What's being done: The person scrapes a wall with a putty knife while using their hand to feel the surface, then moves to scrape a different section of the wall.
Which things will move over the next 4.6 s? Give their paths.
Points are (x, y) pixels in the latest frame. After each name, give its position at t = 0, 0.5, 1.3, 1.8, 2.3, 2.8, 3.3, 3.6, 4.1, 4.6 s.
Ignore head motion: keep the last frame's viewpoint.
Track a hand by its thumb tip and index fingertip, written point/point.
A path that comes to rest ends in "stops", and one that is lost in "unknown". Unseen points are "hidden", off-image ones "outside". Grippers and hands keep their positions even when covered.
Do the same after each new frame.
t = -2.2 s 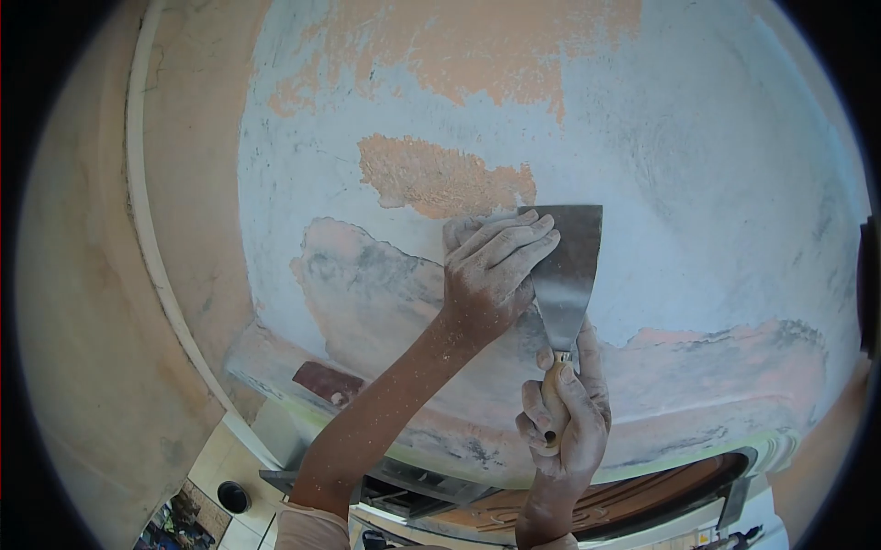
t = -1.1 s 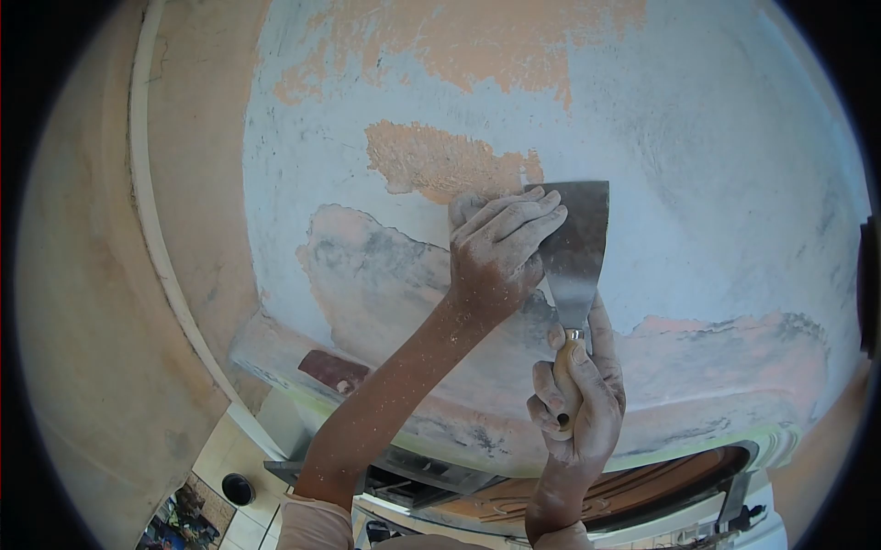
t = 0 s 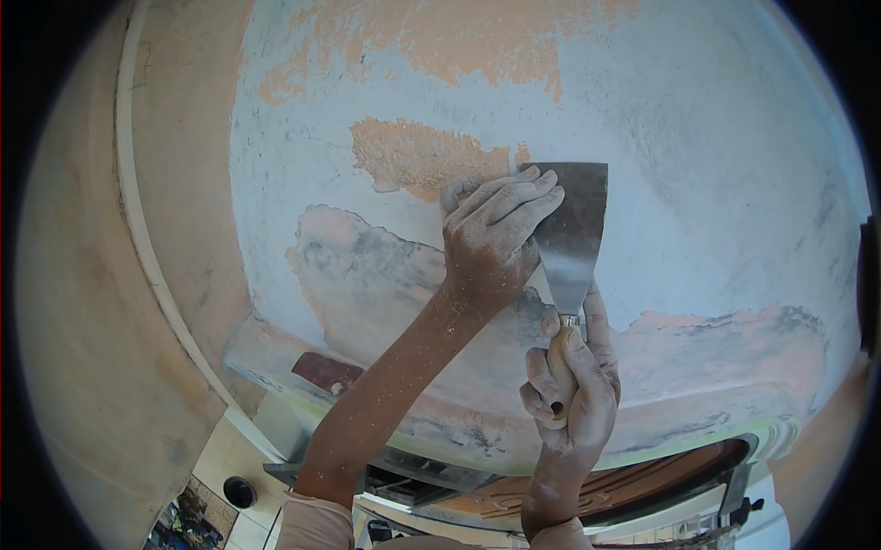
wide putty knife with wooden handle: (569, 276) (576, 275) (573, 304) (579, 299) (577, 284) (581, 285) (578, 270) (580, 267) (587, 288) (577, 291)
left hand: (529, 224)/(556, 199) (534, 225)/(559, 202) (535, 245)/(560, 221) (533, 237)/(562, 214) (532, 227)/(562, 202) (536, 227)/(564, 205) (531, 216)/(562, 194) (531, 213)/(563, 188) (543, 225)/(568, 208) (548, 244)/(564, 209)
right hand: (578, 336)/(581, 283) (586, 335)/(584, 281) (582, 351)/(585, 298) (589, 348)/(586, 296) (593, 341)/(587, 285) (598, 341)/(592, 286) (590, 331)/(588, 276) (595, 328)/(589, 272) (597, 344)/(595, 289) (589, 342)/(587, 286)

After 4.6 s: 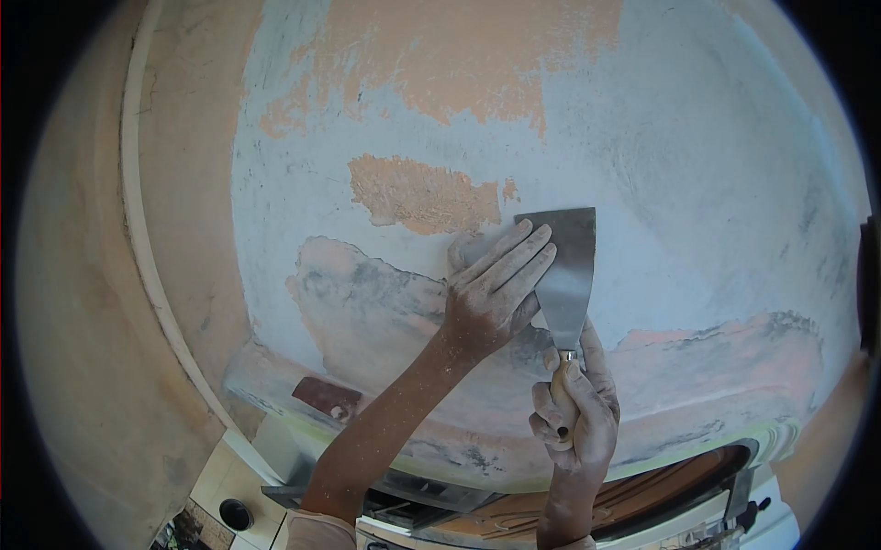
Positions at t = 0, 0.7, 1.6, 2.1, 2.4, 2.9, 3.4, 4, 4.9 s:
wide putty knife with wooden handle: (563, 315) (555, 293) (559, 295) (562, 288) (564, 293) (563, 289) (558, 284) (562, 281) (566, 277)
left hand: (535, 271)/(549, 239) (528, 259)/(536, 225) (529, 261)/(542, 226) (530, 255)/(541, 220) (530, 254)/(542, 216) (529, 248)/(542, 212) (523, 243)/(540, 209) (522, 236)/(541, 204) (527, 234)/(544, 203)
right hand: (575, 361)/(573, 309) (566, 345)/(563, 298) (574, 346)/(568, 295) (573, 339)/(568, 287) (579, 341)/(570, 288) (575, 340)/(569, 287) (572, 335)/(567, 282) (576, 331)/(571, 279) (584, 327)/(574, 275)

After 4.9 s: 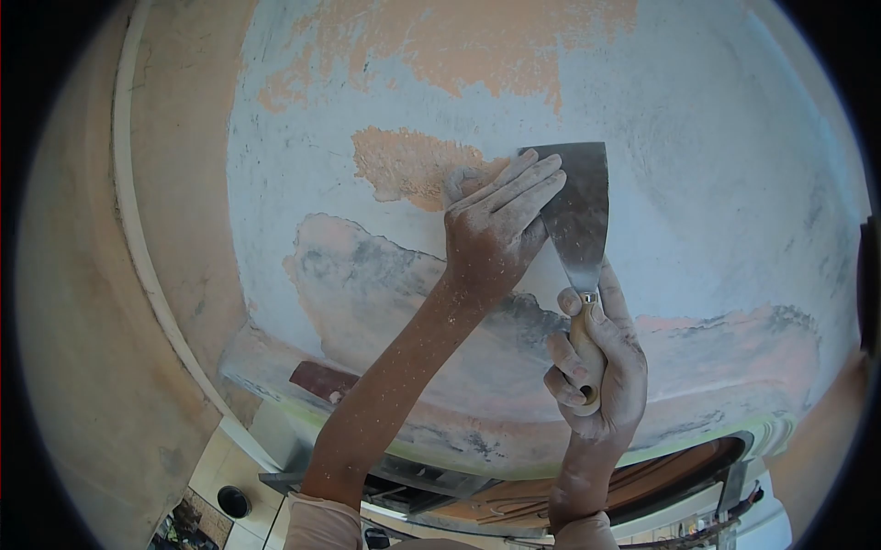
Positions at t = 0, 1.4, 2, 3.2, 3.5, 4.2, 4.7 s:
wide putty knife with wooden handle: (581, 258) (572, 266) (574, 310) (573, 296) (575, 299) (534, 349) (591, 365)
left hand: (540, 213)/(559, 181) (529, 218)/(551, 189) (543, 262)/(561, 240) (536, 238)/(561, 221) (539, 234)/(562, 218) (509, 307)/(531, 291) (637, 447)/(649, 433)
right hand: (601, 311)/(588, 257) (587, 320)/(576, 267) (587, 359)/(580, 305) (588, 342)/(577, 291) (591, 338)/(579, 290) (537, 392)/(526, 363) (573, 423)/(579, 412)

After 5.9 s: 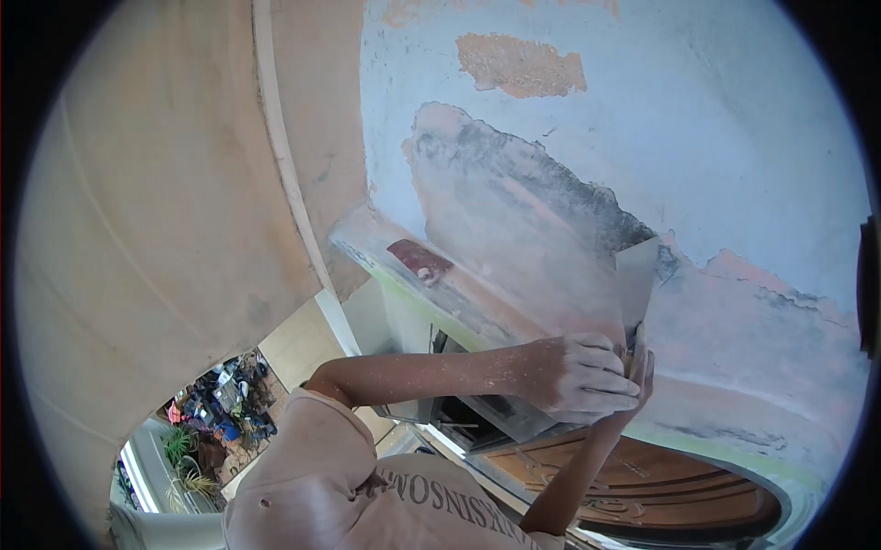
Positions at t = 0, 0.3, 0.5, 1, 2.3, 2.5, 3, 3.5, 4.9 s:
wide putty knife with wooden handle: (633, 305) (633, 308) (633, 313) (622, 307) (611, 302) (610, 308) (601, 306) (591, 311) (597, 307)
left hand: (602, 411)/(628, 403) (538, 369)/(555, 336) (536, 390)/(563, 343) (535, 394)/(560, 345) (542, 380)/(561, 335) (542, 378)/(559, 337) (538, 375)/(547, 341) (539, 364)/(538, 339) (534, 342)/(534, 332)
right hand: (618, 350)/(636, 328) (624, 351)/(643, 332) (624, 347)/(650, 328) (610, 344)/(632, 327) (606, 347)/(629, 323) (602, 348)/(627, 323) (599, 348)/(621, 323) (593, 352)/(610, 321) (595, 350)/(620, 321)

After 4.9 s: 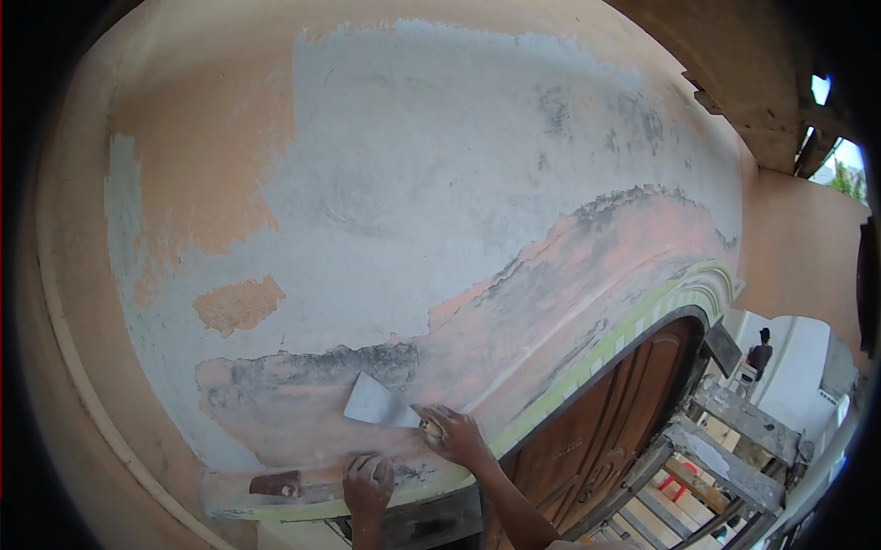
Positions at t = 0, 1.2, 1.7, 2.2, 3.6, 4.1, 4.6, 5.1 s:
wide putty knife with wooden handle: (396, 411) (398, 413) (389, 410) (346, 384) (340, 351) stops
left hand: (389, 466)/(382, 461) (388, 466)/(382, 461) (371, 458)/(362, 447) (326, 378)/(320, 346) (316, 340)/(305, 316) (303, 336)/(303, 313) (313, 340)/(308, 318) (305, 337)/(304, 315)
right hand: (423, 433)/(417, 404) (424, 434)/(418, 409) (400, 450)/(402, 428) (359, 410)/(353, 405) (360, 376)/(350, 348) (362, 368)/(348, 346) (367, 371)/(350, 350) (361, 364)/(344, 346)

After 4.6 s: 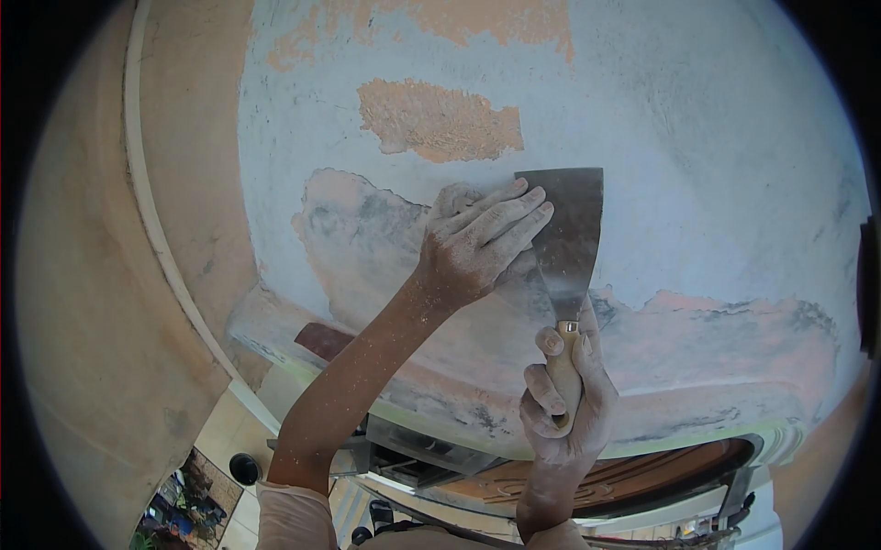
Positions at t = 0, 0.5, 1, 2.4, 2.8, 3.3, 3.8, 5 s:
wide putty knife with wooden handle: (566, 286) (565, 279) (569, 265) (566, 259) (559, 260) (556, 252) (549, 255) (561, 257)
left hand: (522, 233)/(541, 204) (514, 222)/(540, 197) (527, 222)/(543, 184) (514, 214)/(537, 183) (509, 211)/(531, 179) (505, 201)/(529, 167) (508, 220)/(529, 180) (538, 248)/(543, 191)
right hand: (586, 336)/(570, 283) (582, 320)/(563, 272) (590, 312)/(572, 266) (586, 311)/(568, 264) (583, 311)/(561, 264) (575, 301)/(557, 255) (563, 305)/(549, 261) (567, 314)/(572, 270)

